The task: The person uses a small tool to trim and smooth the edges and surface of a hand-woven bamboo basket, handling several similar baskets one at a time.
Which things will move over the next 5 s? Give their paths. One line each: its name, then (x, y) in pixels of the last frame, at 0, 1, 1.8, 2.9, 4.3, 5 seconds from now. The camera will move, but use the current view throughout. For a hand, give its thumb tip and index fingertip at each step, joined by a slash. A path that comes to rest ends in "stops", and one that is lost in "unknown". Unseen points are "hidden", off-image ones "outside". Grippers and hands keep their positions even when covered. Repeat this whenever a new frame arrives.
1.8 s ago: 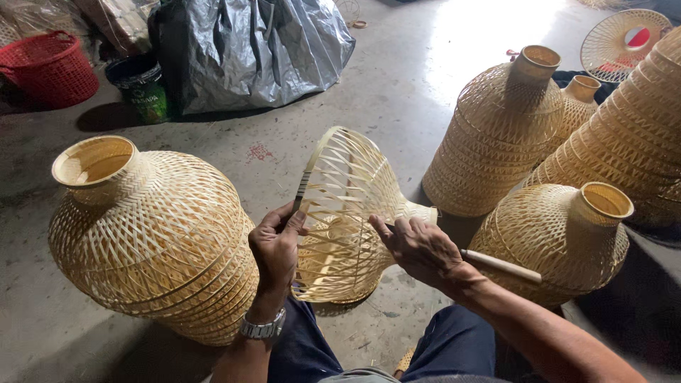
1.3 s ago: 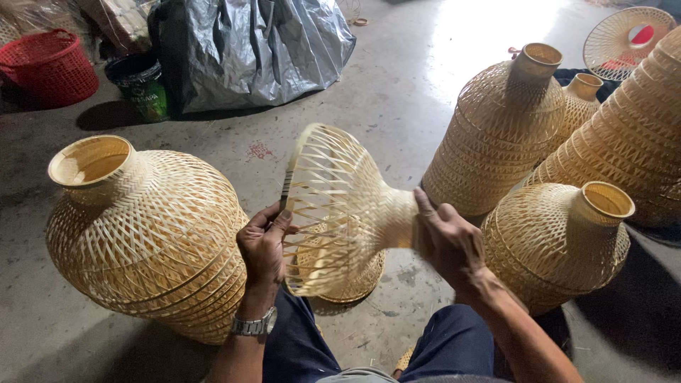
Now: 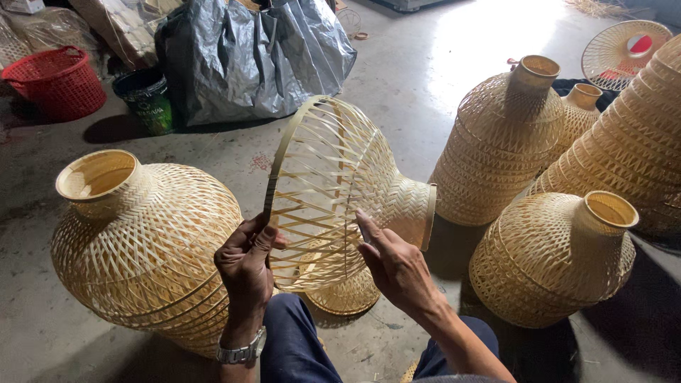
open-weave bamboo basket: (343, 197) (348, 203) (330, 189) (339, 186) (326, 194) (344, 189)
left hand: (270, 230)/(269, 214) (281, 234)/(279, 222) (243, 224)/(243, 207) (256, 229)/(256, 215) (251, 227)/(252, 214) (284, 230)/(281, 217)
right hand: (361, 248)/(362, 208) (370, 253)/(374, 226) (418, 266)/(422, 236) (368, 242)/(373, 205) (367, 238)/(367, 207) (400, 211)/(397, 191)

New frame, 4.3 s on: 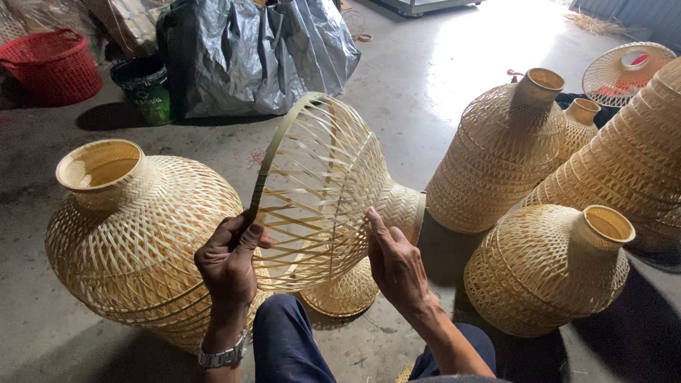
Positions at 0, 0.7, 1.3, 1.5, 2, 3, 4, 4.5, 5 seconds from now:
open-weave bamboo basket: (332, 195) (349, 191) (326, 183) (321, 181) (316, 181) (349, 204) (367, 218) (372, 212) (378, 213)
wooden-handled knife: hidden (389, 292) (383, 270) (386, 273) (432, 253) (453, 293) (434, 299) (435, 298) (457, 305)
left hand: (256, 225)/(257, 212) (290, 230)/(286, 217) (246, 234)/(245, 220) (240, 236)/(237, 221) (230, 237)/(229, 221) (267, 239)/(266, 223) (306, 223)/(309, 212) (300, 230)/(305, 218) (298, 226)/(303, 214)
right hand: (371, 241)/(372, 209) (404, 215)/(401, 195) (367, 266)/(375, 225) (369, 263)/(372, 236) (414, 230)/(433, 206) (442, 231)/(446, 226) (440, 249)/(435, 246) (444, 252)/(438, 248) (458, 253)/(453, 245)

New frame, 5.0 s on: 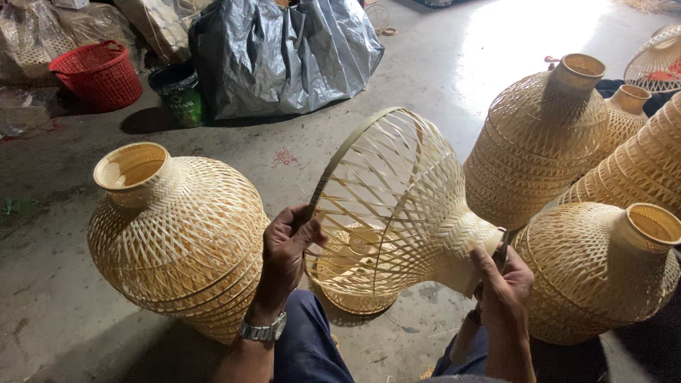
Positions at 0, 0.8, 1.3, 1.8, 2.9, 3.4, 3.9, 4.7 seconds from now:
open-weave bamboo basket: (396, 209) (387, 190) (394, 191) (391, 193) (381, 191) (374, 181) stops
wooden-handled knife: (478, 304) (458, 299) (445, 293) (444, 291) (473, 287) (462, 303) (453, 288) (461, 284)
left hand: (315, 220)/(320, 209) (315, 225)/(314, 210) (319, 226)/(318, 211) (322, 230)/(321, 216) (306, 224)/(307, 210) (290, 222)/(291, 206) stops
right hand: (480, 251)/(475, 243) (422, 260)/(430, 221) (387, 259)/(409, 209) (381, 257)/(403, 207) (469, 227)/(483, 202) (405, 261)/(425, 214) (392, 244)/(419, 196) (402, 233)/(430, 190)

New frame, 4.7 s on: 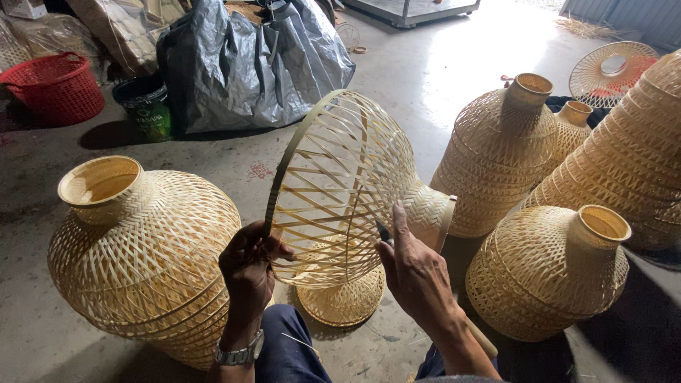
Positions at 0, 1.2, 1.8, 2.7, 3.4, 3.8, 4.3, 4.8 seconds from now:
open-weave bamboo basket: (352, 194) (355, 192) (350, 191) (345, 196) (349, 193) (348, 197) (351, 200) (338, 190)
wooden-handled knife: (436, 290) (431, 293) (419, 288) (411, 280) (427, 280) (422, 288) (414, 298) (449, 307)
right hand: (379, 245)/(404, 201) (371, 254)/(394, 206) (366, 252)/(391, 205) (376, 246)/(400, 205) (373, 240)/(395, 198) (369, 243)/(371, 211) (384, 241)/(388, 216) (448, 224)/(462, 195)

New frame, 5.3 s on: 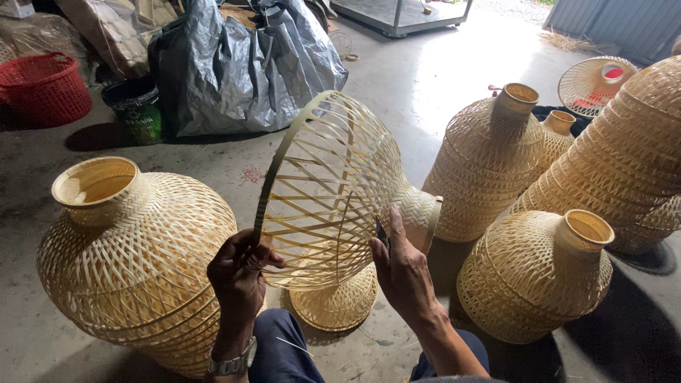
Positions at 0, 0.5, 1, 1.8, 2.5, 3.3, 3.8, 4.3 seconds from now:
open-weave bamboo basket: (340, 194) (336, 191) (335, 192) (327, 194) (334, 204) (353, 219) (362, 219) (371, 216)
wooden-handled knife: (402, 274) (400, 274) (399, 273) (406, 298) (437, 275) (448, 294) (450, 298) (454, 296)
left hand: (262, 249)/(260, 233) (259, 249)/(257, 232) (258, 252)/(257, 234) (258, 254)/(257, 240) (252, 255)/(251, 240) (280, 249)/(281, 241) (291, 259)/(286, 243) (285, 249)/(287, 238)
right hand: (374, 242)/(395, 207) (371, 239)/(391, 204) (371, 240)/(392, 203) (395, 220)/(400, 198) (412, 244)/(414, 243) (430, 249)/(430, 245) (439, 258)/(438, 252) (445, 269)/(447, 258)

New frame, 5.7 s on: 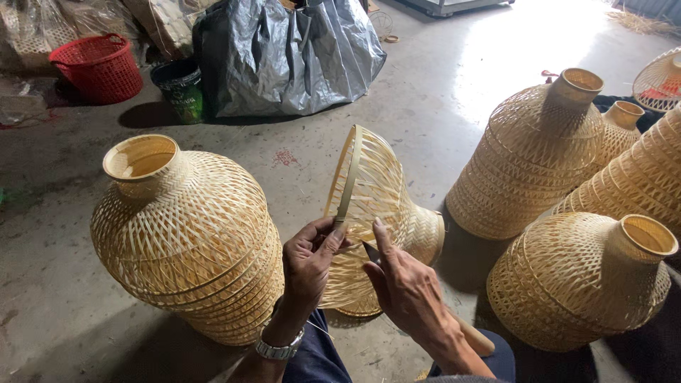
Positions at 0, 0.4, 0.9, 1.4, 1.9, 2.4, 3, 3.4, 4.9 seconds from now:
open-weave bamboo basket: (379, 218) (384, 221) (379, 222) (382, 223) (394, 232) (388, 226) (405, 231) (410, 216) (395, 208)
wooden-handled knife: (428, 299) (427, 308) (423, 307) (424, 306) (437, 293) (442, 298) (446, 302) (437, 309) (427, 302)
left hand: (339, 231)/(344, 220) (339, 231)/(346, 221) (341, 231)/(346, 222) (342, 230)/(347, 222) (343, 229)/(349, 222) (341, 227)/(351, 223) (350, 227)/(363, 222) (349, 233)/(350, 218) (349, 238)/(346, 227)
right hand: (366, 267)/(382, 220) (362, 267)/(362, 228) (365, 268)/(363, 235) (366, 269)/(363, 237) (373, 271)/(365, 242) (374, 274)/(366, 241) (382, 273)/(376, 243) (376, 277)/(378, 244) (380, 266)/(392, 224)

